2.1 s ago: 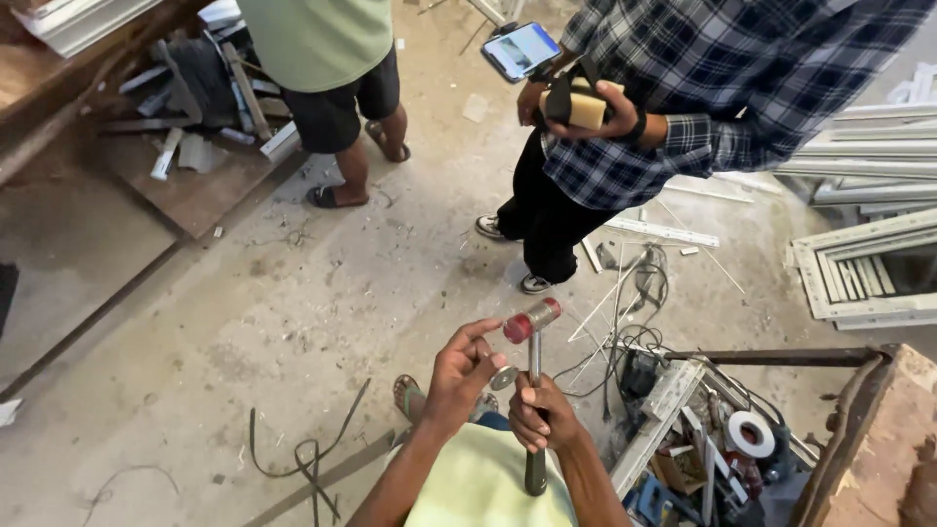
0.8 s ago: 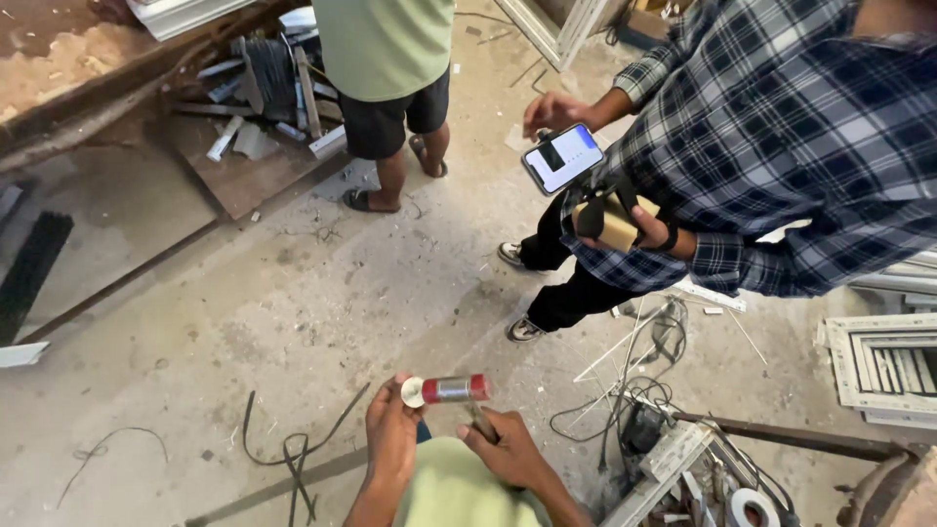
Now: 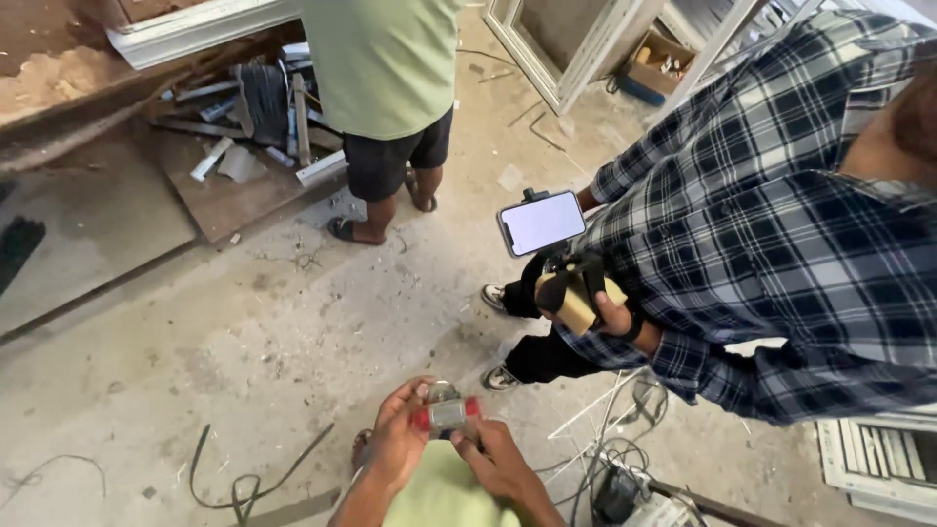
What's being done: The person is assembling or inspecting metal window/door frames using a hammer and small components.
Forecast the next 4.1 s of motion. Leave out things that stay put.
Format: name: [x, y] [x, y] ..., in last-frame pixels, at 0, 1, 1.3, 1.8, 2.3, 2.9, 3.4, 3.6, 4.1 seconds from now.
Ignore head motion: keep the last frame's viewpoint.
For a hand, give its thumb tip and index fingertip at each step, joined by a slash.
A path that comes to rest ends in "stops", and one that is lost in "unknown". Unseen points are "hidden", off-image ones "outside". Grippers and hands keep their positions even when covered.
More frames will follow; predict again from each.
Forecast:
red-tipped mallet: [447, 414] [479, 436] [486, 421] [485, 417] [484, 418] [494, 412] [491, 401] [489, 401] [488, 415]
left hand: [416, 394]/[429, 384] [471, 422]/[476, 420] [480, 414]/[488, 397] [477, 418]/[487, 395] [485, 429]/[489, 408] [496, 424]/[497, 402] [503, 418]/[494, 400] stops
right hand: [457, 445]/[464, 446] [494, 441]/[495, 434] [499, 437]/[503, 436] [498, 427]/[501, 426] [500, 429]/[502, 425] [510, 424]/[518, 426] [510, 421]/[511, 418] [509, 421]/[511, 415] [514, 426]/[508, 424]

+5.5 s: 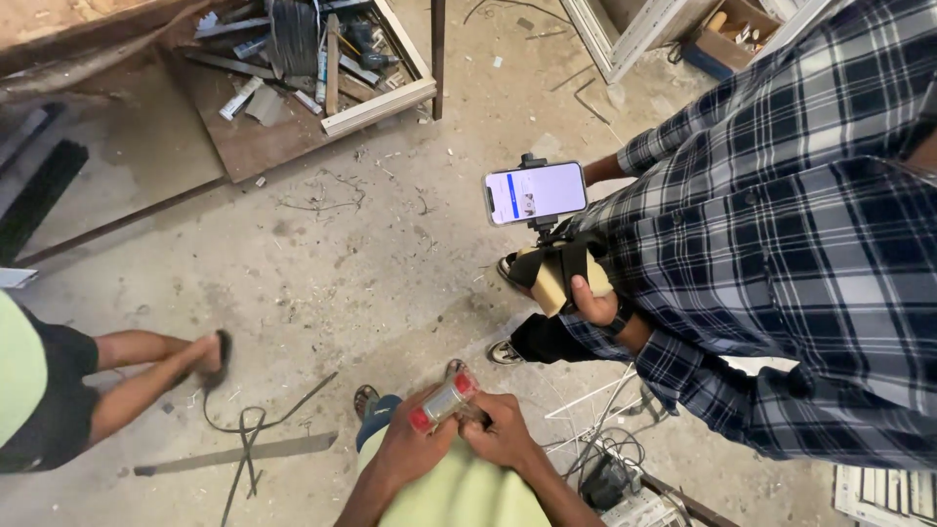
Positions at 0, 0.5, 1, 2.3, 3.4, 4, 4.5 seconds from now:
red-tipped mallet: [444, 401] [465, 388] [454, 388] [454, 384] [456, 378] [444, 377] [425, 381]
left hand: [450, 416]/[454, 401] [452, 409]/[453, 385] [445, 405]/[448, 381] [445, 402]/[446, 364] [448, 396]/[449, 362] [438, 397]/[442, 364] [418, 411]/[427, 386]
right hand: [468, 424]/[465, 417] [468, 407]/[477, 407] [464, 404]/[467, 394] [460, 405]/[467, 400] [462, 400]/[466, 387] [450, 400]/[460, 396] [429, 406]/[440, 403]

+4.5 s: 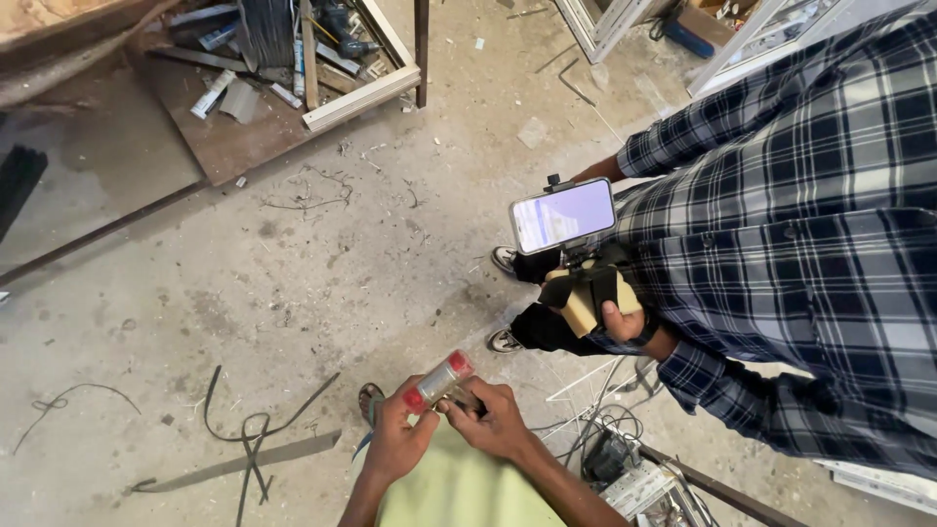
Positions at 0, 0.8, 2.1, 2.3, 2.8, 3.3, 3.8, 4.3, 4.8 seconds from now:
red-tipped mallet: [438, 382] [426, 383] [390, 396] [417, 435] [459, 454] [480, 326] [367, 369] [361, 366] [373, 374]
small round metal part: hidden hidden hidden [395, 401] [424, 347] [410, 316] [375, 330] [391, 338] [407, 346]
left hand: [433, 413]/[441, 387] [413, 424]/[424, 408] [397, 420]/[409, 400] [378, 399]/[400, 388] [420, 353]/[427, 337] [414, 322]/[417, 313] [376, 327]/[378, 326] [384, 344]/[396, 319] [400, 362]/[413, 330]
right hand: [444, 408]/[455, 404] [422, 416]/[436, 404] [401, 432]/[413, 434] [422, 451]/[424, 441] [480, 396]/[474, 397] [455, 345]/[455, 347] [400, 367]/[402, 334] [399, 367]/[397, 328] [410, 366]/[414, 340]

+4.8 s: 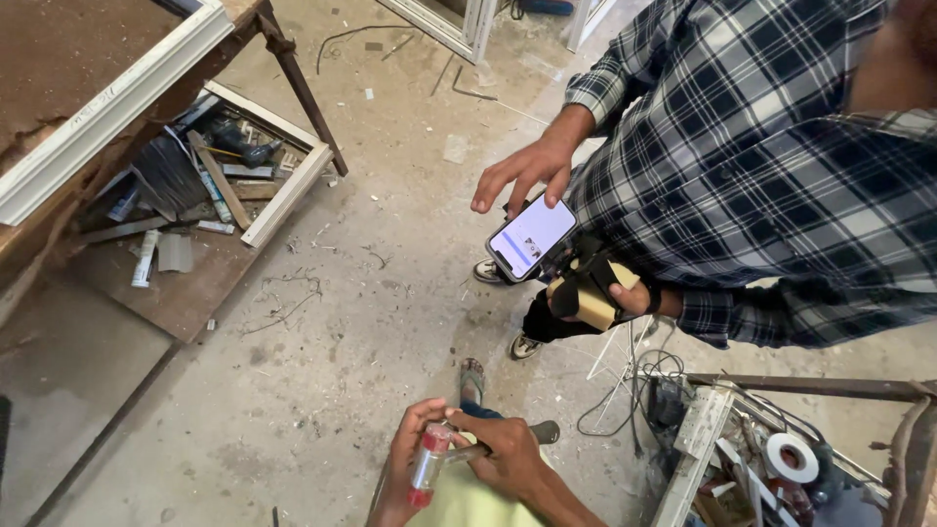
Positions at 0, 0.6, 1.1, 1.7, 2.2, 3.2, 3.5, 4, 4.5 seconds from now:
red-tipped mallet: [429, 465] [415, 481] [414, 481] [416, 480] [403, 486] [415, 470] [432, 453] [430, 450] [416, 457]
small round metal part: [447, 422] [428, 422] [425, 424] [423, 425] [419, 429] [432, 426] [456, 421] [449, 412] [437, 418]
left hand: [448, 439]/[443, 402] [434, 430]/[430, 395] [434, 431]/[429, 393] [435, 440]/[424, 397] [430, 438]/[432, 400] [437, 433]/[435, 406] [451, 436]/[451, 409] [443, 428]/[449, 427] [434, 435]/[442, 424]
right hand: [458, 439]/[451, 414] [450, 440]/[438, 414] [459, 449]/[430, 417] [458, 446]/[429, 420] [449, 446]/[421, 420] [458, 447]/[445, 428] [476, 442]/[463, 419] [471, 435]/[460, 420] [459, 441]/[449, 427]

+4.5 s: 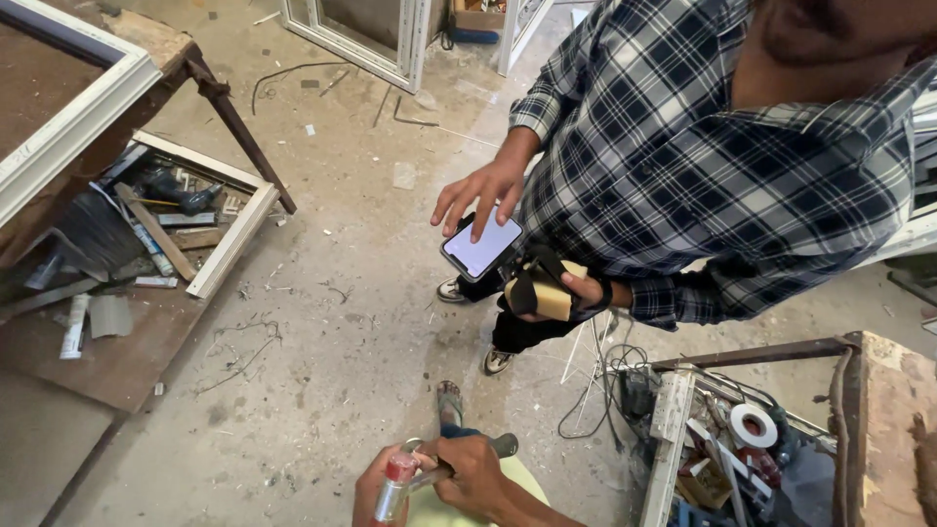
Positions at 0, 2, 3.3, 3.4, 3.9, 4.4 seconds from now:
red-tipped mallet: [394, 490] [238, 424] [275, 281] [267, 287] [212, 285] [256, 264]
small round metal part: [413, 446] [240, 431] [299, 301] [292, 303] [254, 312] [234, 300]
left hand: [414, 464]/[420, 452] [230, 431]/[233, 429] [283, 298]/[295, 295] [279, 305]/[288, 300] [239, 318]/[251, 306] [229, 302]/[232, 307]
right hand: [437, 466]/[424, 454] [279, 432]/[294, 431] [289, 314]/[298, 317] [280, 314]/[290, 317] [230, 314]/[244, 317] [265, 304]/[268, 312]

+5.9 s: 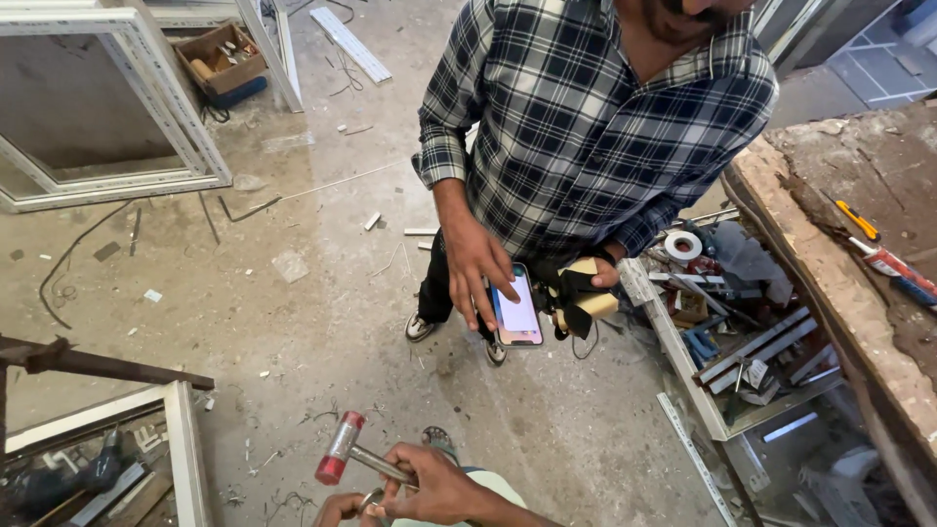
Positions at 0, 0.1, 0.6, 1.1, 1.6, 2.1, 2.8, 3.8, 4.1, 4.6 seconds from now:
red-tipped mallet: [343, 446] [340, 452] [340, 465] [351, 447] [353, 446] [350, 456] [347, 460] [362, 414] [339, 437] [296, 463]
small round metal part: [373, 502] [372, 504] [377, 502] [389, 494] [393, 494] [398, 498] [392, 504] [371, 483] [351, 499] [306, 526]
left hand: [371, 500]/[361, 504] [374, 503]/[361, 505] [380, 506]/[378, 498] [387, 506]/[385, 494] [394, 508]/[393, 494] [394, 511]/[394, 500] [393, 512]/[390, 511] [368, 513]/[349, 480] [355, 522]/[336, 485] outside/[293, 513]
right hand: [380, 512]/[389, 479] [381, 512]/[389, 481] [395, 507]/[393, 483] [404, 494]/[397, 475] [408, 488]/[399, 475] [407, 494]/[398, 477] [400, 502]/[392, 483] [386, 466]/[383, 458] [368, 486]/[364, 478] [329, 509]/[323, 502]

